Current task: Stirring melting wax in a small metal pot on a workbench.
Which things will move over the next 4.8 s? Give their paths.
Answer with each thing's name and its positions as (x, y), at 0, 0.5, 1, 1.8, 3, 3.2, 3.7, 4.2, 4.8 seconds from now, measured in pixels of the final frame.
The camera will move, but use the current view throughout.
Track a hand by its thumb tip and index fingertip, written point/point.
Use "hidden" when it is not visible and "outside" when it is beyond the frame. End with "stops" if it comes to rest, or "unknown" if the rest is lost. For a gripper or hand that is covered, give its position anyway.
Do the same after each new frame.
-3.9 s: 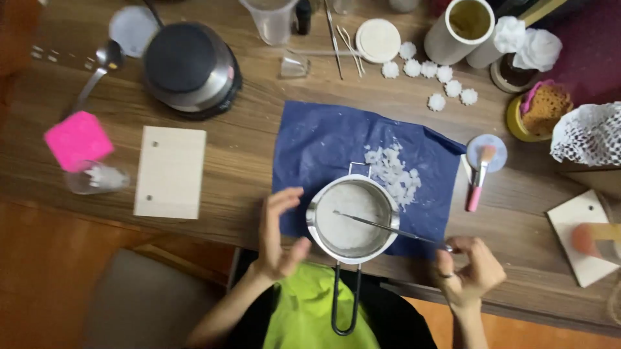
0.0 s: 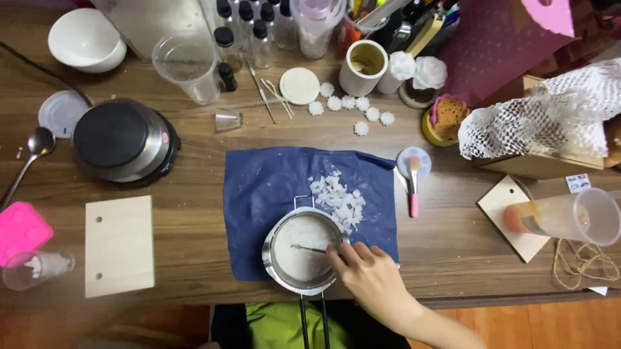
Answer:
thin metal stirring spoon: (345, 256) (348, 255) (349, 255) (345, 242) (352, 243) (351, 246) (342, 256) (349, 236) (340, 260)
right hand: (351, 260)/(334, 248) (352, 264)/(335, 249) (358, 251)/(333, 245) (338, 243)/(333, 244) (350, 241)/(333, 239) (348, 245)/(337, 244) (338, 250)/(332, 264) (337, 242)/(330, 243) (324, 252)/(325, 261)

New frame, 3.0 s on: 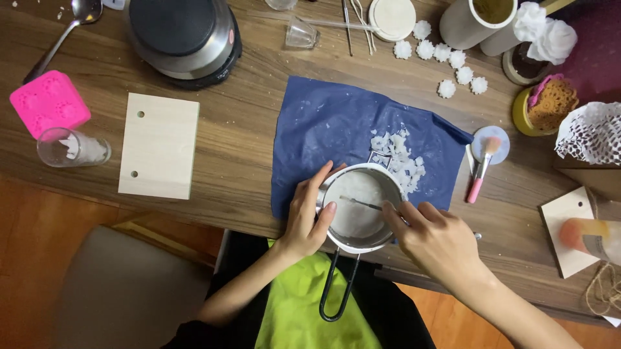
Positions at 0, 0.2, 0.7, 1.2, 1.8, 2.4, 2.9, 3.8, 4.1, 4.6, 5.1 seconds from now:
thin metal stirring spoon: (409, 216) (408, 218) (397, 226) (408, 207) (395, 230) (430, 241) (433, 244) (401, 241) (389, 243) (406, 231) (408, 233)
left hand: (332, 204)/(330, 165) (333, 204)/(332, 167) (331, 205)/(336, 170) (331, 204)/(340, 168) (328, 204)/(336, 169) (344, 215)/(353, 202) (367, 219)/(365, 218) (335, 201)/(337, 166) stops
right hand: (408, 213)/(390, 206) (403, 217)/(392, 212) (394, 219)/(384, 231) (393, 210)/(384, 209) (379, 217)/(378, 226) (404, 234)/(415, 239) (412, 236)/(419, 236) (398, 231)/(386, 238) (379, 230)/(374, 231) (374, 217)/(391, 230) (399, 225)/(383, 215)

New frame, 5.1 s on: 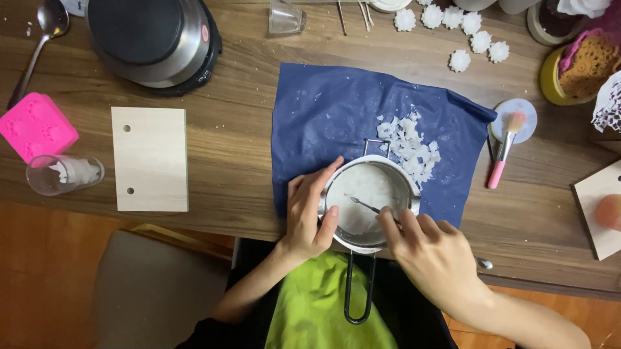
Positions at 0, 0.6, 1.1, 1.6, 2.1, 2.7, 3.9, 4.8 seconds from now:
thin metal stirring spoon: (418, 231) (407, 222) (426, 221) (419, 219) (406, 220) (416, 203) (410, 219) (412, 224)
right hand: (408, 222)/(390, 213) (397, 213)/(387, 209) (421, 209)/(406, 215) (415, 214)/(403, 217) (392, 210)/(386, 223) (395, 204)/(389, 207) (406, 215)/(395, 226) (401, 210)/(390, 229)

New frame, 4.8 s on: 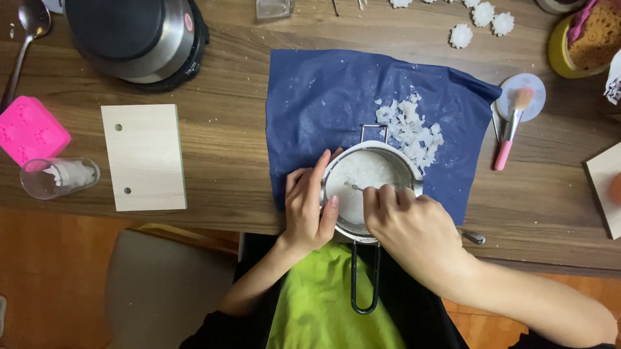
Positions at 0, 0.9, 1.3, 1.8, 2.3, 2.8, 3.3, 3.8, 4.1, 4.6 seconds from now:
thin metal stirring spoon: (414, 211) (415, 207) (413, 203) (419, 185) (430, 213) (435, 207) (424, 202) (420, 210) (403, 224) (418, 207)
right hand: (402, 197)/(392, 218) (391, 198)/(389, 212) (388, 196)/(384, 205) (397, 185)/(394, 191) (387, 195)/(402, 210) (398, 197)/(415, 213) (403, 195)/(400, 206) (407, 201)/(395, 218) (379, 206)/(378, 224) (387, 199)/(388, 212)

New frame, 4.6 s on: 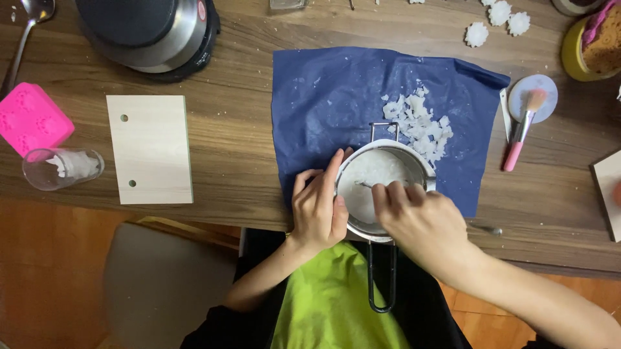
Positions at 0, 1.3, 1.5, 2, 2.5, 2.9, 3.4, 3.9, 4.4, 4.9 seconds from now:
thin metal stirring spoon: (429, 207) (427, 194) (427, 195) (474, 212) (483, 226) (447, 221) (429, 218) (427, 216) (424, 219) (405, 220)
left hand: (340, 197)/(342, 150) (339, 197)/(341, 154) (341, 198)/(341, 154) (363, 208)/(359, 180) (392, 210)/(391, 211) (358, 201)/(366, 199) (336, 205)/(340, 161) (340, 218)/(347, 159) (340, 217)/(348, 159) (347, 224)/(356, 153)
right hand: (397, 198)/(398, 212) (400, 199)/(402, 194) (401, 199)/(404, 195) (418, 206)/(443, 209) (430, 221)/(447, 212) (418, 207)/(409, 203) (405, 203)/(398, 201) (413, 205)/(400, 215) (404, 205)/(394, 210) (385, 206)/(378, 222)

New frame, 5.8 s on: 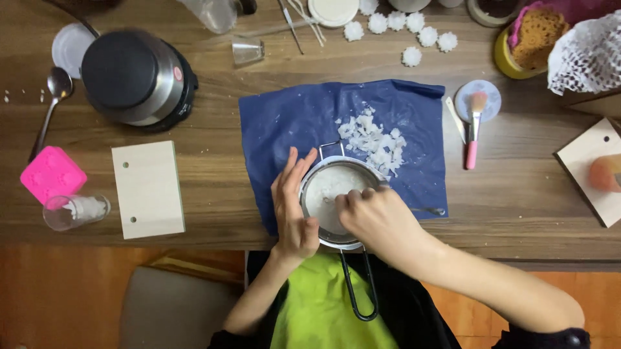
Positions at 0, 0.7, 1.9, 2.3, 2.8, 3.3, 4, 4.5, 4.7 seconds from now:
thin metal stirring spoon: (383, 206) (394, 220) (390, 221) (389, 220) (374, 236) (373, 242) (394, 202) (413, 213) (414, 213)
small steel pot with black handle: (343, 202) (336, 196) (332, 204) (332, 202) (330, 194) (329, 189) (331, 192) (332, 203) (332, 203)
left hand: (313, 231)/(303, 160) (304, 221)/(304, 165) (300, 209)/(291, 164) (302, 206)/(293, 163) (300, 204)/(293, 168) (300, 210)/(296, 169) (309, 204)/(299, 163) (304, 206)/(297, 165) (317, 207)/(317, 180)
right hand: (362, 210)/(356, 209) (377, 213)/(366, 220) (368, 215)/(361, 216) (368, 214)/(359, 214) (346, 214)/(352, 226) (347, 215)/(350, 212) (369, 214)/(360, 209) (384, 210)/(379, 217) (378, 211)/(374, 211)

